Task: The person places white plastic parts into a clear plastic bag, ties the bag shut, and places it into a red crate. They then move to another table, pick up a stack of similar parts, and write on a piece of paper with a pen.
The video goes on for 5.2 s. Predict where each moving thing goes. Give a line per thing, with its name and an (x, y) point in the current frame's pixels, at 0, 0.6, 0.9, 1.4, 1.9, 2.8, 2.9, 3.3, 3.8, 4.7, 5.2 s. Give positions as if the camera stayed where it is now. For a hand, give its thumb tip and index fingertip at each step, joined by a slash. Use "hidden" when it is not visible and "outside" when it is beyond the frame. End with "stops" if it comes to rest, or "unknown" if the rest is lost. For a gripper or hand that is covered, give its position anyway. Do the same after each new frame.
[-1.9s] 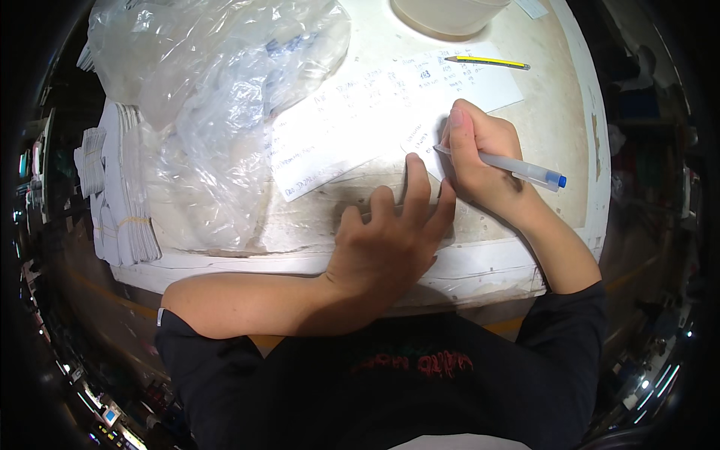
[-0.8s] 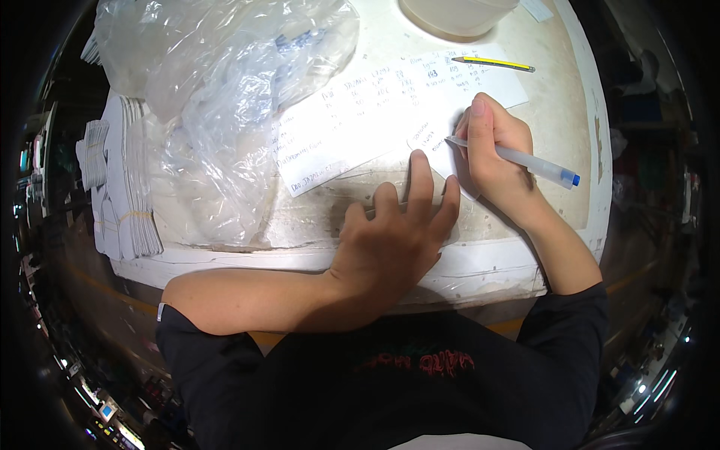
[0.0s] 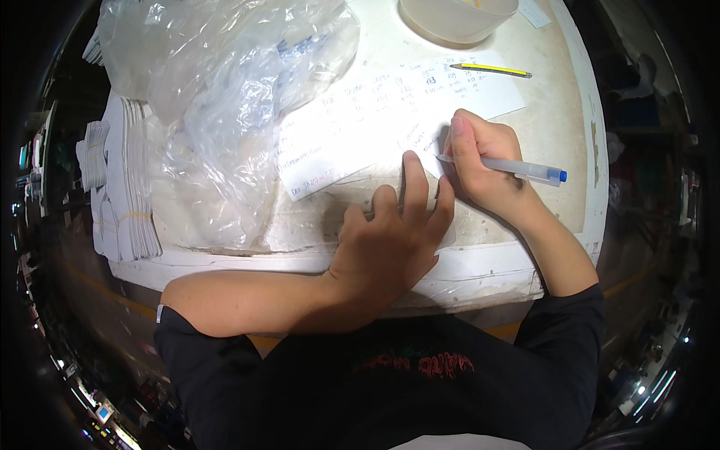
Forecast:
right hand: (447, 124)/(453, 152) (451, 121)/(454, 145) (459, 116)/(458, 144) (453, 126)/(455, 156) (443, 129)/(451, 155) (446, 122)/(452, 148) (446, 122)/(452, 148) (450, 120)/(456, 144) (452, 116)/(457, 141) (469, 108)/(464, 138) (455, 126)/(460, 156)

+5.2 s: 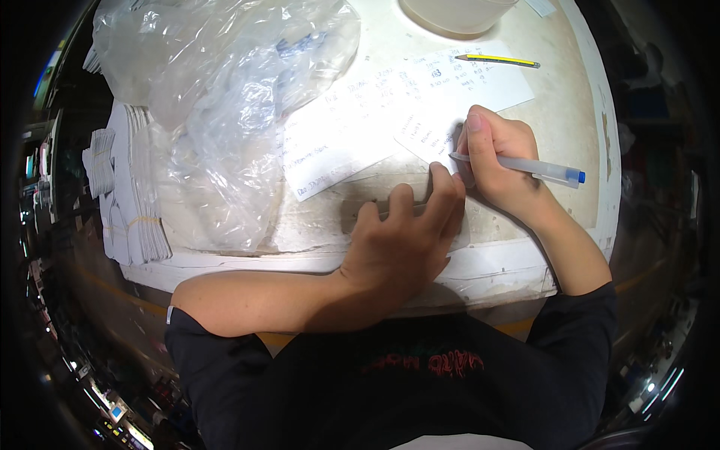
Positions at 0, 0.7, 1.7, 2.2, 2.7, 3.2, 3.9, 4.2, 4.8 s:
clear pen with blue end: (518, 164) (518, 161) (536, 131) (534, 119) (530, 116) (530, 119) (533, 114) (534, 113) (533, 124)
grey smartphone: hidden hidden hidden hidden (153, 74) (170, 82) (187, 69) (231, 111) (349, 219)
left hand: (429, 241)/(450, 180) (427, 242)/(450, 181) (439, 235)/(443, 177) (444, 236)/(444, 175) (206, 70)/(186, 51) (182, 78)/(180, 69) (189, 57)/(174, 59) (237, 60)/(209, 20) (420, 316)/(487, 243)
right hand: (463, 120)/(469, 151) (461, 117)/(467, 145) (503, 85)/(498, 129) (512, 72)/(500, 116) (506, 71)/(495, 113) (501, 74)/(489, 115) (512, 67)/(500, 107) (514, 67)/(503, 105) (507, 76)/(491, 119)

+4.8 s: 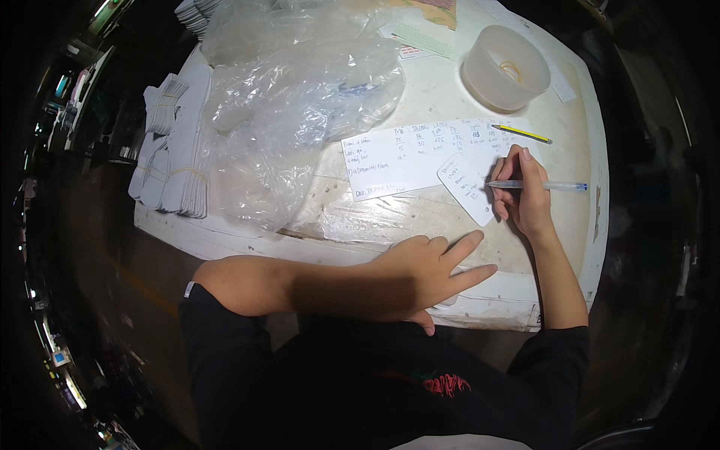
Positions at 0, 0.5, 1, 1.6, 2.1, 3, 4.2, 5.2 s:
grey smartphone: (395, 217) (433, 297) (432, 296) (433, 294) (435, 294) (445, 283) (433, 269) (433, 269)
clear plastic bag: (295, 112) (295, 112) (295, 112) (295, 112) (295, 112) (295, 112) (295, 84) (316, 83)
left hand: (423, 327)/(491, 268) (418, 331)/(489, 269) (420, 326)/(483, 275) (422, 330)/(479, 274) (424, 322)/(477, 279) (460, 308)/(463, 286) (293, 79)/(277, 58) outside
right hand: (526, 147)/(508, 177) (526, 153)/(507, 182) (520, 144)/(504, 175) (521, 143)/(506, 174) (521, 143)/(507, 173) (534, 139)/(521, 165) (524, 139)/(510, 165) (528, 141)/(516, 165)

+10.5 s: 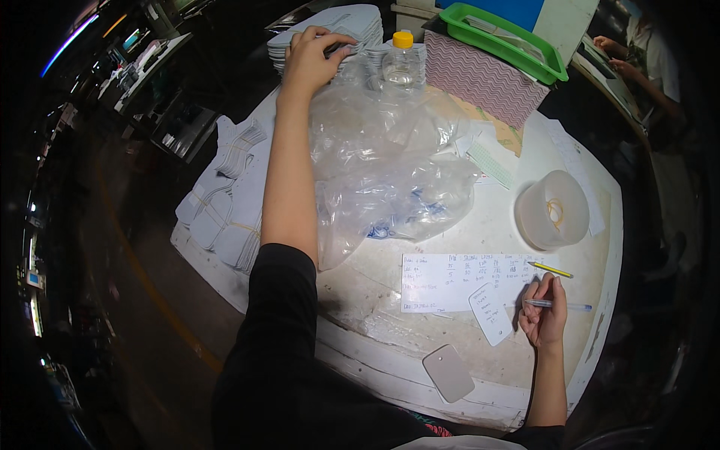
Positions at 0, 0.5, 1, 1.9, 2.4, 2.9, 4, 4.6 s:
clear pen with blue end: (557, 305) (556, 305) (556, 304) (555, 302) (557, 293) stops
small stack of white parts: (236, 144) (236, 144) (236, 144) (236, 144) (236, 144) (236, 144) (237, 110) (321, 159)
left hand: (347, 52)/(351, 42) (337, 43)/(347, 42) (344, 51)/(339, 33) (349, 50)/(334, 23) (339, 54)/(323, 36) (345, 61)/(334, 41) (243, 117)/(239, 90) (305, 135)/(300, 112)
right hand: (558, 276)/(542, 295) (557, 276)/(541, 296) (557, 275)/(540, 296) (555, 274)/(542, 292) (548, 270)/(538, 291) (555, 260)/(541, 280) (550, 256)/(529, 273) (560, 258)/(538, 275)

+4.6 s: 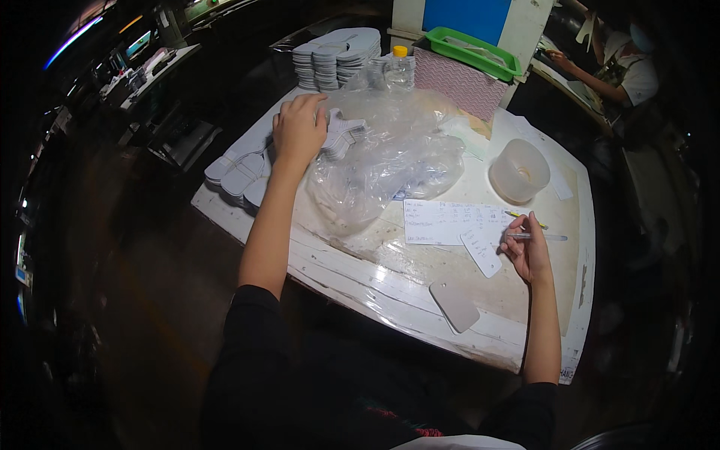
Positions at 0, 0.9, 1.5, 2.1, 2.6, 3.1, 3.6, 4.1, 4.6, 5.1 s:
left hand: (325, 117)/(322, 101) (299, 133)/(293, 117) (309, 135)/(298, 119) (306, 132)/(298, 118) (296, 127)/(298, 115) (307, 134)/(300, 118) (301, 135)/(298, 116) (306, 139)/(305, 118) (303, 135)/(310, 121) (300, 132)/(303, 125)

